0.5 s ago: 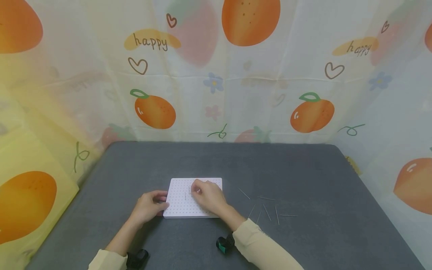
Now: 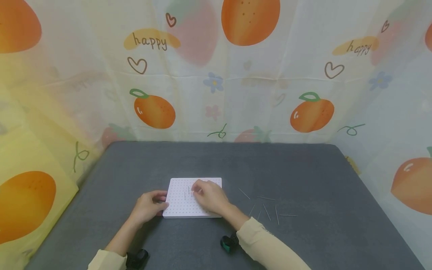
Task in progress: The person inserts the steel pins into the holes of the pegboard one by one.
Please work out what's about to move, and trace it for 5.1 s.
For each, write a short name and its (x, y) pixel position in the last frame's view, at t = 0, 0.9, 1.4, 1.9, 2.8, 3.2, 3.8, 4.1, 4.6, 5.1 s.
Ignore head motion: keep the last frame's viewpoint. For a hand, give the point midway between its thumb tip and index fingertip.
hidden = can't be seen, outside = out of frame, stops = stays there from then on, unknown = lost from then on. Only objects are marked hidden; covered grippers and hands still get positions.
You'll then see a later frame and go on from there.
right hand: (191, 191) (213, 184) (224, 183) (232, 184) (238, 191) (239, 191) (239, 192) (239, 192) (239, 192) (238, 187)

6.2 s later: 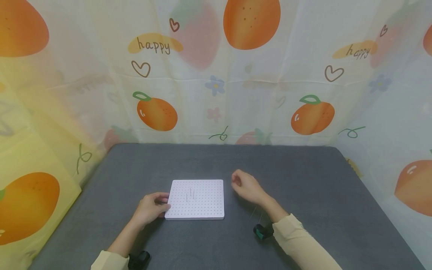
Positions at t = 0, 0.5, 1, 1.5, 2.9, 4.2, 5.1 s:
thin steel pin: (232, 181) (223, 181) (213, 182) (207, 184) (197, 188) stops
right hand: (229, 182) (219, 181) (211, 181) (204, 182) (195, 187) (203, 184) (224, 183)

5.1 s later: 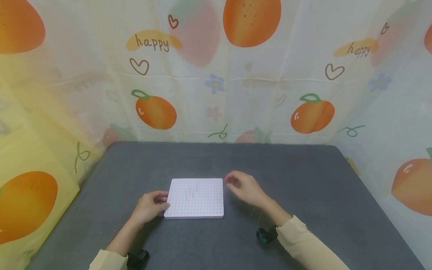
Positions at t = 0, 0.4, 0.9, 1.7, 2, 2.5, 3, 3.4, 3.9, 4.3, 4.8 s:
thin steel pin: (268, 199) (268, 199) (268, 199) (268, 199) (268, 199) (267, 198) (267, 198) (266, 198) (265, 198) (266, 198) (261, 191)
right hand: (223, 182) (236, 182) (250, 186) (262, 193) (263, 195) (263, 198) (263, 198) (263, 197) (262, 198) (262, 198) (258, 190)

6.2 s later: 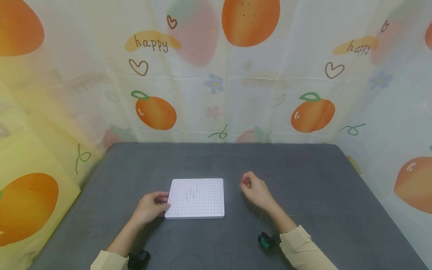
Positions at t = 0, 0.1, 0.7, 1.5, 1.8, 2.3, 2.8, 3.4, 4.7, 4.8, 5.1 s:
thin steel pin: (241, 184) (240, 184) (228, 185) (210, 187) (207, 187) (201, 187) stops
right hand: (238, 183) (237, 183) (225, 184) (208, 185) (204, 186) (198, 186) (197, 187) (198, 189) (221, 191) (224, 193) (232, 199)

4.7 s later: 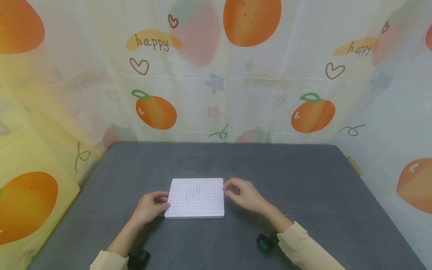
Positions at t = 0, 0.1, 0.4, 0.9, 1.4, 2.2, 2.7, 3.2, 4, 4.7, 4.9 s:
thin steel pin: (252, 214) (252, 214) (252, 214) (252, 214) (252, 214) (252, 212) (253, 211) (252, 208) (246, 195) (235, 196) (230, 196)
right hand: (221, 191) (224, 193) (232, 199) (242, 204) (244, 208) (248, 209) (249, 210) (248, 209) (243, 195) (231, 195) (227, 196)

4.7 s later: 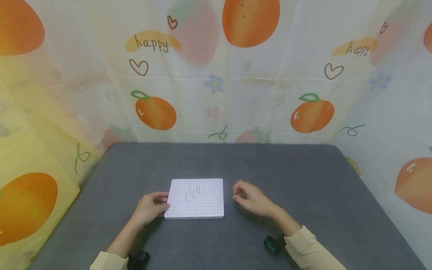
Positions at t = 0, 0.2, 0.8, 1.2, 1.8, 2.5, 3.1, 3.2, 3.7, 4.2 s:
thin steel pin: (234, 196) (230, 196) (218, 195) (209, 197) (205, 195) (199, 195) stops
right hand: (231, 195) (226, 196) (215, 193) (208, 195) (202, 194) (198, 193) (197, 195) (196, 195) (197, 195) (209, 193)

